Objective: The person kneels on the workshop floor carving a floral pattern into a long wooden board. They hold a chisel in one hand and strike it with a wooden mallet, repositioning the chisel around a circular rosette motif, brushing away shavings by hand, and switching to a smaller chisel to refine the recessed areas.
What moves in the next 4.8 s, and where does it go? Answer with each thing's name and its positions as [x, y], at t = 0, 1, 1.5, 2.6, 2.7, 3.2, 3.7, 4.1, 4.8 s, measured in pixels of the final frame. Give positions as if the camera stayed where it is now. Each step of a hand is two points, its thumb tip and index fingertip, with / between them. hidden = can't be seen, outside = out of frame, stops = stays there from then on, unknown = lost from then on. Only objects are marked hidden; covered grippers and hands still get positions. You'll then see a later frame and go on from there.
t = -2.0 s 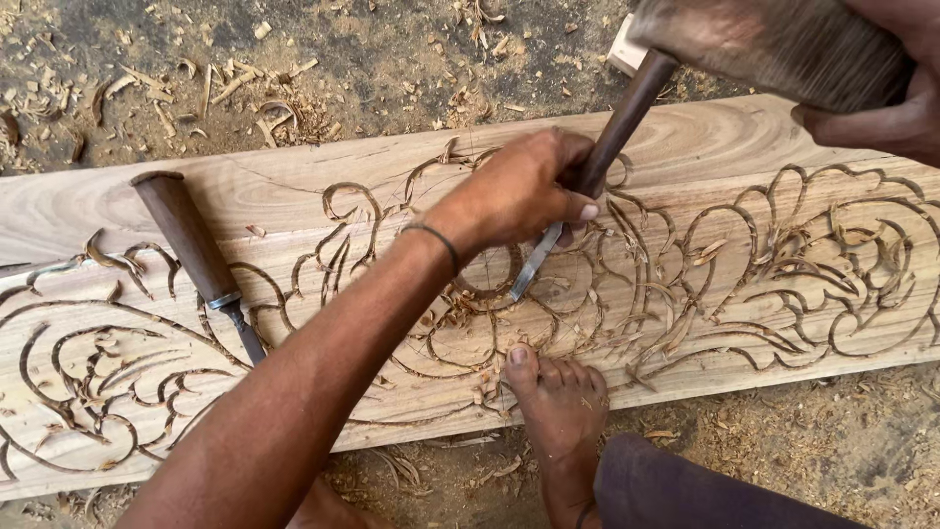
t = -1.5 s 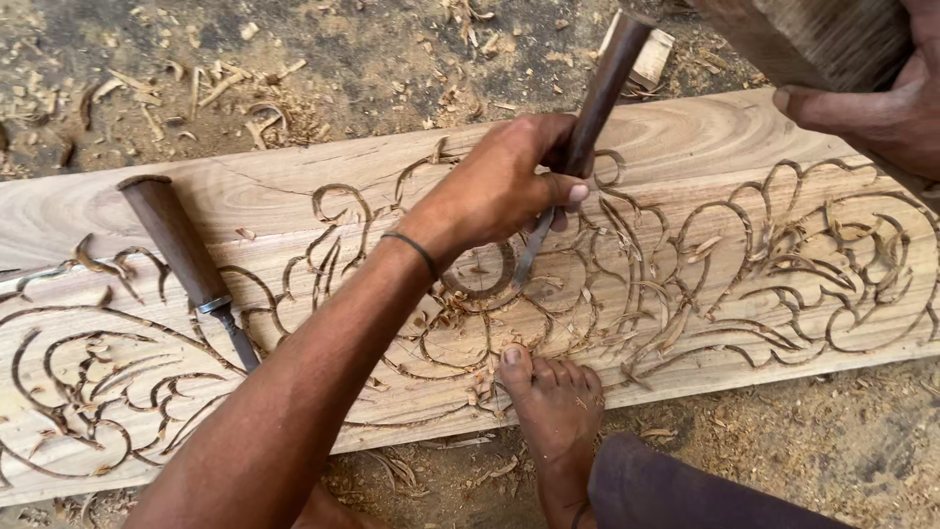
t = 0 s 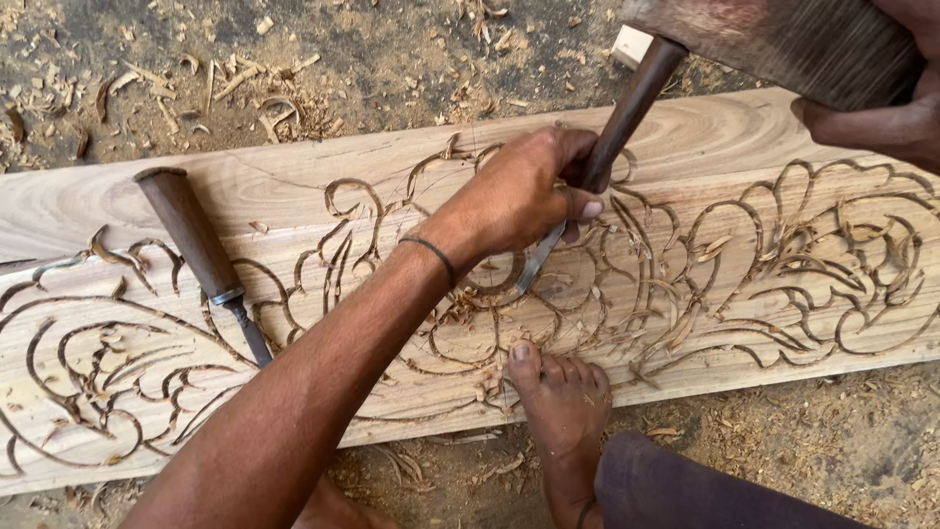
slim chisel with long wooden handle: [602, 159] [639, 192] [625, 222] [499, 117] [509, 127] [589, 153] [590, 150] [578, 142] [538, 119]
wooden block mallet: [786, 44] [832, 102] [804, 128] [677, 158] [678, 158] [827, 75] [818, 69] [796, 47] [733, 17]
left hand: [601, 201]/[594, 192] [625, 236]/[616, 220] [611, 244]/[614, 242] [507, 159]/[494, 128] [524, 156]/[518, 128] [574, 175]/[591, 148] [582, 173]/[589, 153] [575, 166]/[577, 142] [539, 152]/[538, 111]
right hand: [663, 225]/[672, 209] [805, 179]/[804, 134] [796, 205]/[817, 104] [687, 232]/[713, 126] [685, 231]/[715, 126] [739, 121]/[826, 14] [697, 141]/[737, 46] [538, 368]/[550, 340] [525, 367]/[540, 357]

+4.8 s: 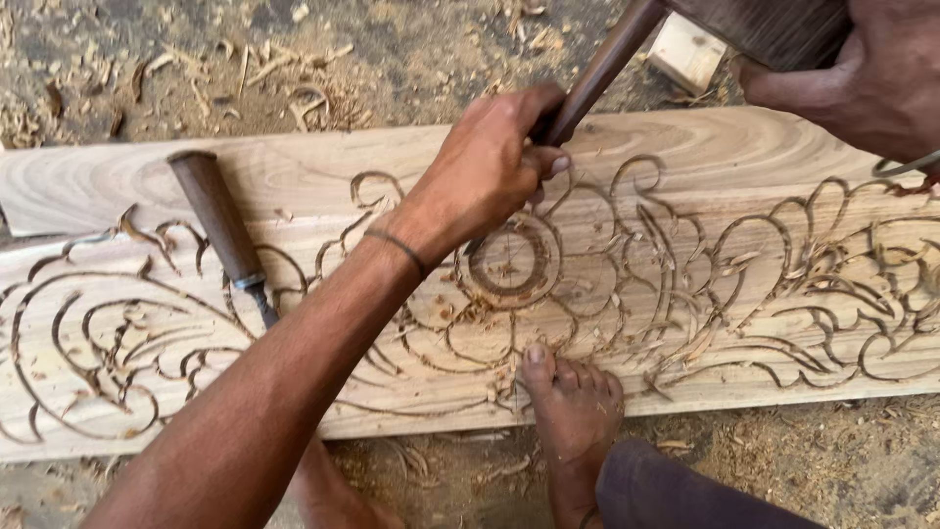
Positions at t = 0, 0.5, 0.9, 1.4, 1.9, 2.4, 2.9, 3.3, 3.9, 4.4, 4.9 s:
slim chisel with long wooden handle: [566, 121] [535, 118] [519, 118] [489, 126] [542, 130] [561, 129] [547, 119] [532, 116] [493, 119] [465, 126] [419, 131]
wooden block mallet: [771, 26] [752, 17] [783, 41] [823, 73] [865, 106] [800, 13] [865, 96] outside hidden hidden hidden
left hand: [564, 154]/[565, 113] [543, 147]/[540, 98] [527, 150]/[520, 110] [497, 160]/[486, 119] [545, 159]/[545, 132] [555, 157]/[562, 120] [551, 153]/[549, 110] [539, 152]/[535, 126] [506, 154]/[496, 112] [485, 163]/[473, 131] [444, 146]/[435, 128]

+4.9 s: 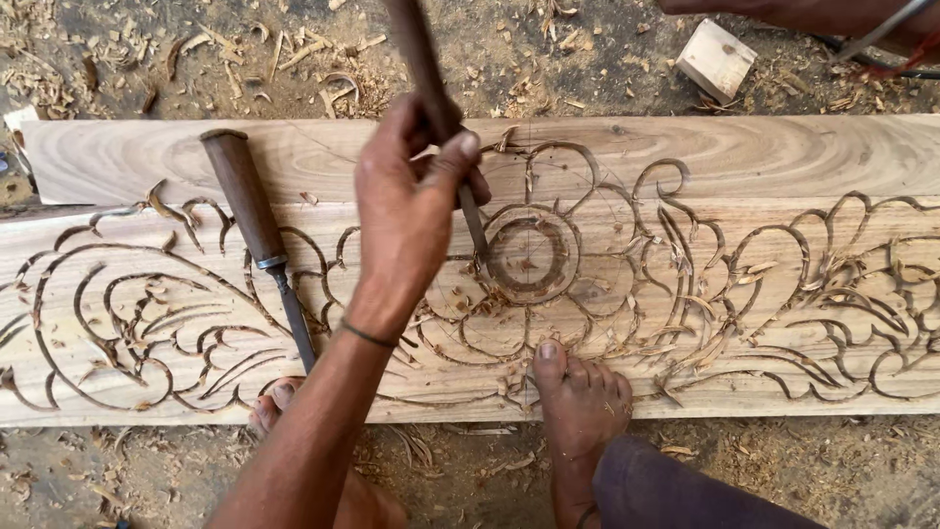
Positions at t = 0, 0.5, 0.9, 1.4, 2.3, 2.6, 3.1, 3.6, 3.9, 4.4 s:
slim chisel with long wooden handle: [444, 125] [526, 121] [560, 122] [533, 119] [490, 127] [469, 133] [458, 145] [463, 145] [432, 161] [474, 136]
left hand: [467, 141]/[459, 122] [531, 150]/[525, 113] [567, 157]/[559, 128] [541, 154]/[532, 116] [511, 163]/[498, 130] [493, 164]/[478, 135] [484, 169]/[469, 147] [487, 166]/[465, 140] [460, 168]/[448, 159] [497, 158]/[473, 124]
right hand: [545, 362]/[556, 350] [543, 358]/[561, 365] [541, 365]/[561, 362] [546, 356]/[563, 359] [548, 361]/[553, 344] [551, 353]/[562, 349] [560, 345]/[575, 339] [573, 350]/[577, 333] [567, 352]/[571, 337] [561, 359]/[569, 347]

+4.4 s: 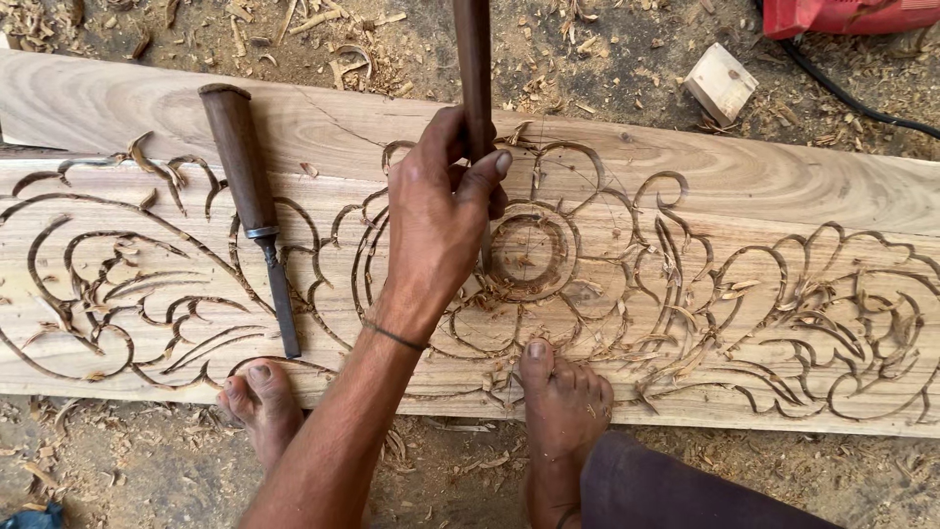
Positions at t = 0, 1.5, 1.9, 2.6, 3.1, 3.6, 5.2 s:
slim chisel with long wooden handle: [479, 129] [440, 156] [430, 168] [424, 187] [414, 188] [406, 212] [404, 232]
wooden block mallet: hidden [366, 20] [350, 21] [323, 24] [306, 31] [271, 44] [294, 57]
left hand: [500, 154]/[479, 118] [468, 171]/[456, 162] [465, 185]/[448, 172] [450, 192]/[440, 186] [450, 196]/[436, 187] [443, 212]/[430, 210] [432, 233]/[412, 224]
right hand: [534, 363]/[543, 352] [539, 372]/[547, 354] [540, 379]/[548, 358] [549, 386]/[554, 359] [555, 391]/[559, 361] [494, 164]/[441, 114] [402, 110]/[379, 56]

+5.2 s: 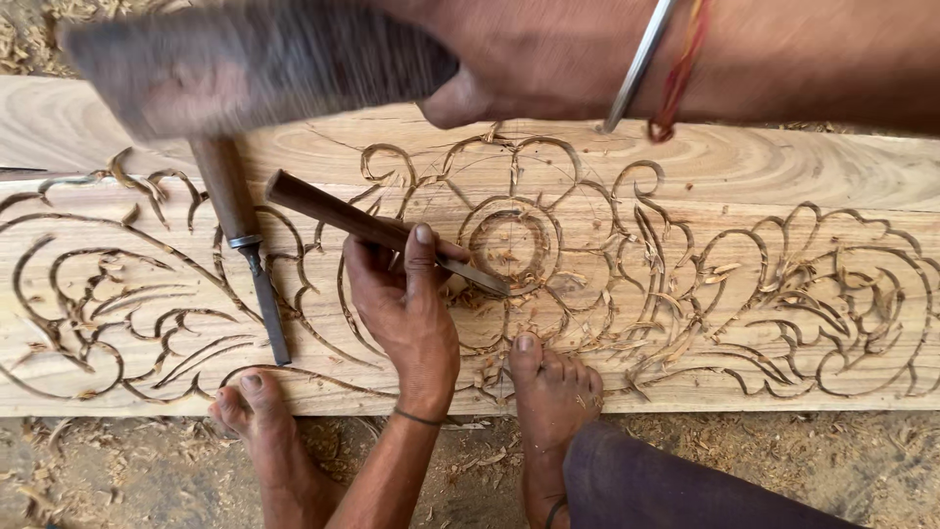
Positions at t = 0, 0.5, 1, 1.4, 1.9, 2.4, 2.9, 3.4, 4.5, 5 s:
slim chisel with long wooden handle: [389, 235] [325, 190] [375, 184] [380, 184] [560, 400] [500, 354] [559, 374] [277, 211] [469, 211] outside
wooden block mallet: [264, 66] [476, 56] [615, 106] [613, 104] [599, 103] [595, 104] [595, 103] [596, 103] [735, 195] [804, 268]
thick-handled chisel with metal ferrule: [238, 223] [238, 223] [238, 223] [238, 223] [238, 223] [238, 223] [238, 223] [216, 159] [65, 239] [65, 239]
left hand: [416, 235]/[397, 227] [374, 187]/[352, 174] [431, 181]/[403, 159] [440, 193]/[423, 173] [546, 357]/[575, 335] [527, 316]/[545, 304] [566, 353]/[581, 334] [301, 204]/[278, 193] [439, 225]/[488, 198] outside
right hand: [375, 113]/[350, 62] [557, 126]/[506, 7] [639, 180]/[657, 72] [630, 174]/[648, 68] [623, 176]/[638, 76] [616, 174]/[634, 79] [613, 174]/[631, 78] [613, 174]/[630, 75] [709, 254]/[747, 203] [771, 305]/[826, 282]

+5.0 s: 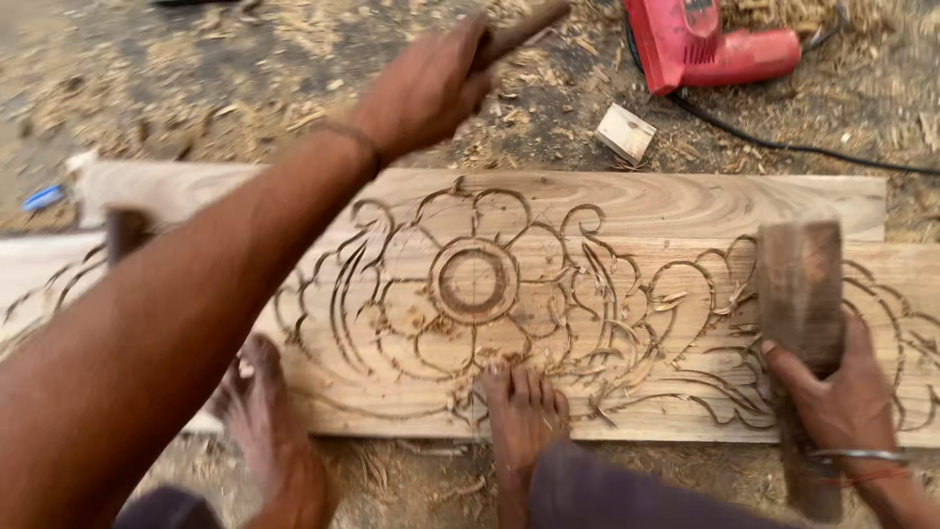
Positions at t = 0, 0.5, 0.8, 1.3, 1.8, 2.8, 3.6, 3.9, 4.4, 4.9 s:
slim chisel with long wooden handle: [477, 56] [645, 75] [678, 48] [758, 150] [781, 335] outside [513, 419] [490, 438] [506, 434] [526, 422]
wooden block mallet: [801, 309] [789, 325] [740, 326] [765, 368] [762, 371] hidden outside outside outside outside
left hand: [496, 74]/[482, 66] [643, 91]/[639, 82] [693, 75]/[673, 66] [763, 170]/[747, 158] [798, 352]/[771, 359] outside [497, 459]/[487, 439] [479, 469]/[470, 452] [494, 465]/[485, 451] [515, 456]/[501, 435]
right hand: [771, 347]/[827, 323] [746, 362]/[805, 375] [704, 350]/[753, 369] [701, 394]/[768, 416] [677, 421]/[742, 413] [350, 370]/[428, 388] outside outside outside outside

